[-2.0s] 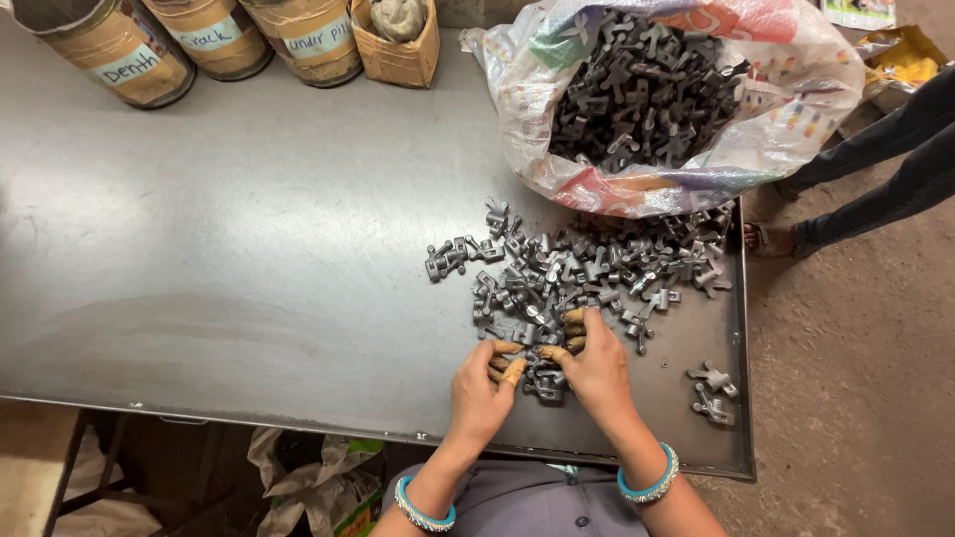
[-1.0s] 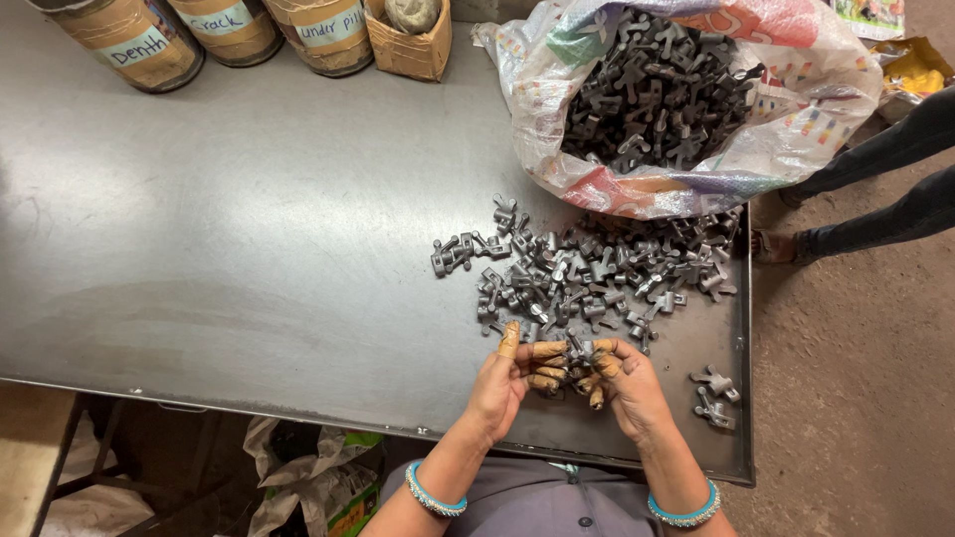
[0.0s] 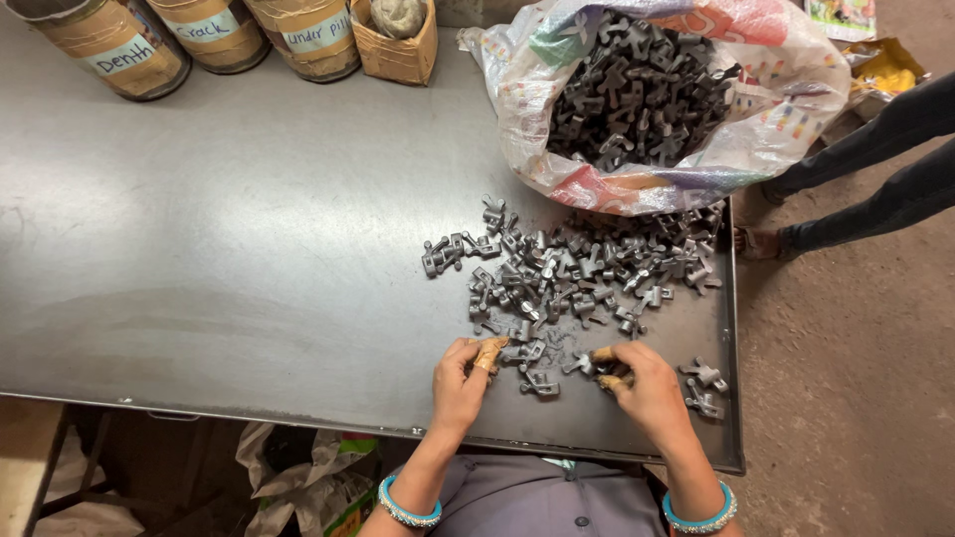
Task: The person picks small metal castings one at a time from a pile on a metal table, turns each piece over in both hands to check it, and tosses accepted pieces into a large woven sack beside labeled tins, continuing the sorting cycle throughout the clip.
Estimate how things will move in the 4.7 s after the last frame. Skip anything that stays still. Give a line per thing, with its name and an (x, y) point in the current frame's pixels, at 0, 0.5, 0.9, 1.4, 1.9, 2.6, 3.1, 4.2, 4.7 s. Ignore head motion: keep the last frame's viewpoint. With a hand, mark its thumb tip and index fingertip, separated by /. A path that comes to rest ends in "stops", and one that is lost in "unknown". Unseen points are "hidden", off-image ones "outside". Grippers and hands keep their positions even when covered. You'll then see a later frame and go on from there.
small grey metal casting: (583, 364) (593, 354) (603, 358) (646, 114) hidden hidden hidden hidden hidden
small grey metal casting: (522, 354) (534, 348) (544, 349) (558, 342) (558, 347) (557, 375) hidden hidden hidden
small grey metal casting: (537, 385) (537, 385) (540, 381) (568, 376) (568, 376) (568, 376) (568, 376) hidden hidden
small grey metal casting: hidden hidden hidden hidden hidden hidden hidden (521, 344) (576, 360)
left hand: (488, 354)/(495, 342) (535, 407)/(523, 353) (549, 395)/(538, 351) (546, 362)/(537, 344) (533, 357)/(531, 319) (555, 365)/(557, 350) (521, 358)/(524, 319) (528, 364)/(525, 326) (544, 375)/(547, 347)
right hand: (602, 380)/(601, 353) (586, 358)/(601, 332) (611, 348)/(596, 337) (596, 336)/(607, 295) (568, 364)/(574, 335) (567, 371)/(559, 364) (565, 401)/(575, 329) (622, 340)/(624, 305) (591, 372)/(597, 343)

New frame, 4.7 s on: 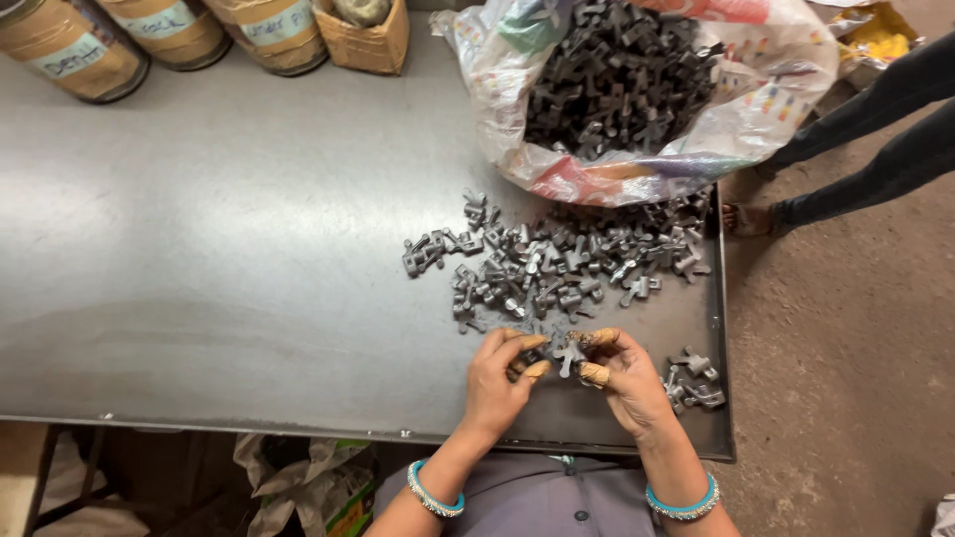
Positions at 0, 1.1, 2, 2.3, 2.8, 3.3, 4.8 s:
small grey metal casting: hidden (533, 335) (553, 333) hidden hidden hidden hidden
small grey metal casting: hidden hidden hidden (549, 300) (554, 354) (562, 362) hidden
small grey metal casting: hidden hidden hidden hidden (500, 332) (511, 335) (517, 341)
small grey metal casting: hidden hidden hidden hidden (498, 369) (508, 367) (522, 386)
left hand: (534, 368)/(537, 340) (497, 340)/(498, 318) (527, 343)/(513, 321) (496, 331)/(485, 265) (507, 370)/(497, 315) (522, 375)/(508, 325) (525, 362)/(511, 345)
right hand: (581, 363)/(587, 333) (523, 352)/(560, 308) (574, 344)/(575, 315) (543, 321)/(558, 282) (550, 382)/(561, 346) (580, 345)/(566, 339) (591, 344)/(574, 327)

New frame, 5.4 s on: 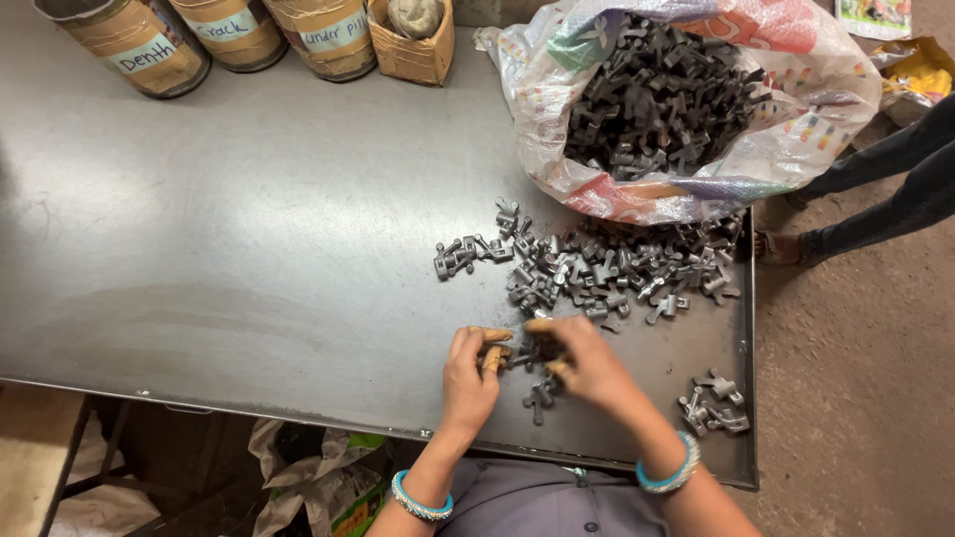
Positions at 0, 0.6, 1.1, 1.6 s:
small grey metal casting: (528, 354) (559, 364) (554, 350) hidden
left hand: (489, 354)/(491, 334) (540, 362)/(542, 328) (526, 356)/(526, 333) (507, 344)/(504, 322)
right hand: (546, 365)/(535, 324) (568, 370)/(566, 351) (569, 347)/(567, 325) (540, 334)/(543, 310)

